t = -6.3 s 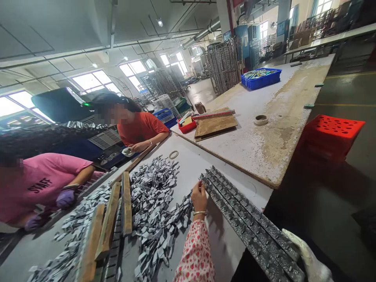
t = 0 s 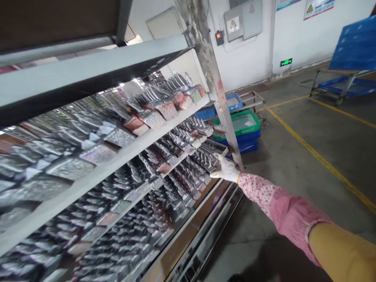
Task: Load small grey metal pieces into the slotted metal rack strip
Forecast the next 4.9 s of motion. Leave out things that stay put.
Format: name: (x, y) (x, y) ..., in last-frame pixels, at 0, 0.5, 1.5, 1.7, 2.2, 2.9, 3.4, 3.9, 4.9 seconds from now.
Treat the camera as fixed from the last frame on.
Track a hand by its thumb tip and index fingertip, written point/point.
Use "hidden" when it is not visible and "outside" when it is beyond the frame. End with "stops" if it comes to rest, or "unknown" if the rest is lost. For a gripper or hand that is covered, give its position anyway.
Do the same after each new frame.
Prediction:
bunch of loaded metal rack strips: (199, 163) (205, 168) hidden hidden hidden hidden hidden hidden hidden

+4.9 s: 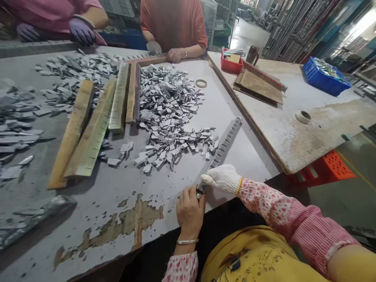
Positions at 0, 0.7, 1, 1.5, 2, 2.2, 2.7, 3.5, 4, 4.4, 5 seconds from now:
slotted grey metal rack strip: (219, 155) (220, 161) (222, 161) (225, 161) (225, 161) (225, 161) (221, 158) (222, 160) (226, 160) stops
small grey metal piece: hidden hidden (178, 168) (208, 192) (216, 211) (214, 184) (205, 183) hidden hidden hidden hidden
small grey metal piece: hidden hidden hidden hidden hidden hidden hidden hidden hidden (199, 164) (223, 212)
left hand: (202, 193)/(197, 185) (173, 164)/(168, 159) (178, 162)/(175, 159) (205, 194)/(205, 198) (216, 215)/(218, 227) (210, 203)/(208, 201) (205, 197)/(202, 187) (182, 151)/(179, 145) (182, 157)/(183, 152) (196, 163)/(193, 161) (218, 211)/(214, 227)
right hand: (201, 177)/(213, 181) (198, 191)/(212, 192) (206, 178)/(209, 174) (212, 184)/(211, 183) (215, 200)/(221, 216) (215, 180)/(217, 193) (201, 181)/(214, 183) (214, 175)/(222, 181) (213, 171)/(216, 177) (212, 167)/(211, 168) (222, 196)/(225, 213)

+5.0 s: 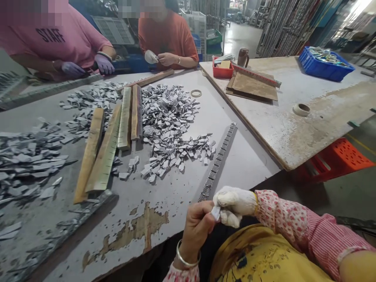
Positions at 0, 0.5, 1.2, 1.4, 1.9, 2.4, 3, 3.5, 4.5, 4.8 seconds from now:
slotted grey metal rack strip: (218, 163) (217, 165) (216, 158) (217, 159) (215, 173) (219, 164) (219, 166) (219, 163) (218, 174) (227, 175)
small grey metal piece: hidden hidden hidden hidden hidden hidden hidden hidden (211, 212) (224, 214)
small grey metal piece: hidden hidden hidden hidden hidden hidden hidden hidden (214, 202) (227, 205)
small grey metal piece: (216, 212) (210, 181) (209, 181) (209, 181) hidden hidden hidden hidden (217, 193) (230, 197)
small grey metal piece: hidden hidden hidden hidden (183, 171) (211, 202) (213, 177) (210, 181) (220, 185) (231, 190)
left hand: (208, 212)/(209, 226) (209, 199)/(207, 195) (210, 192)/(204, 181) (210, 196)/(205, 182) (180, 169)/(183, 174) (204, 198)/(203, 214) (213, 202)/(206, 189) (207, 202)/(207, 187) (177, 163)/(176, 163) (187, 175)/(189, 179)
right hand: (213, 197)/(219, 214) (212, 180)/(216, 189) (205, 179)/(216, 181) (205, 179)/(217, 180) (210, 171)/(217, 181) (208, 185)/(213, 203) (213, 176)/(221, 184) (204, 180)/(218, 182) (220, 166)/(224, 180) (216, 165)/(217, 173)

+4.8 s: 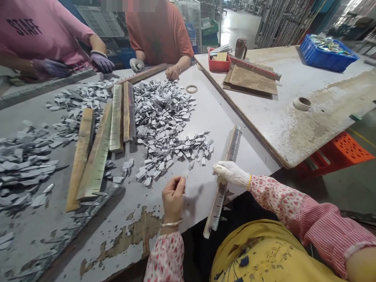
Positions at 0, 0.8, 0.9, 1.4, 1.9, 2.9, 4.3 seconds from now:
slotted grey metal rack strip: (225, 177) (229, 170) (229, 170) (227, 175) (221, 174) (234, 171) (233, 170)
small grey metal piece: (186, 175) (219, 209) (226, 213) (232, 175) (219, 174) (226, 178) (228, 175)
left hand: (184, 178)/(186, 182) (220, 210)/(220, 226) (224, 214)/(223, 233) (217, 222)/(216, 204) (207, 217)/(206, 205) (220, 207)/(218, 194) (222, 207)/(220, 195)
right hand: (213, 168)/(215, 175) (221, 206)/(226, 215) (222, 207)/(231, 223) (234, 168)/(237, 180) (219, 171)/(229, 177) (223, 176)/(234, 178) (225, 172)/(233, 175)

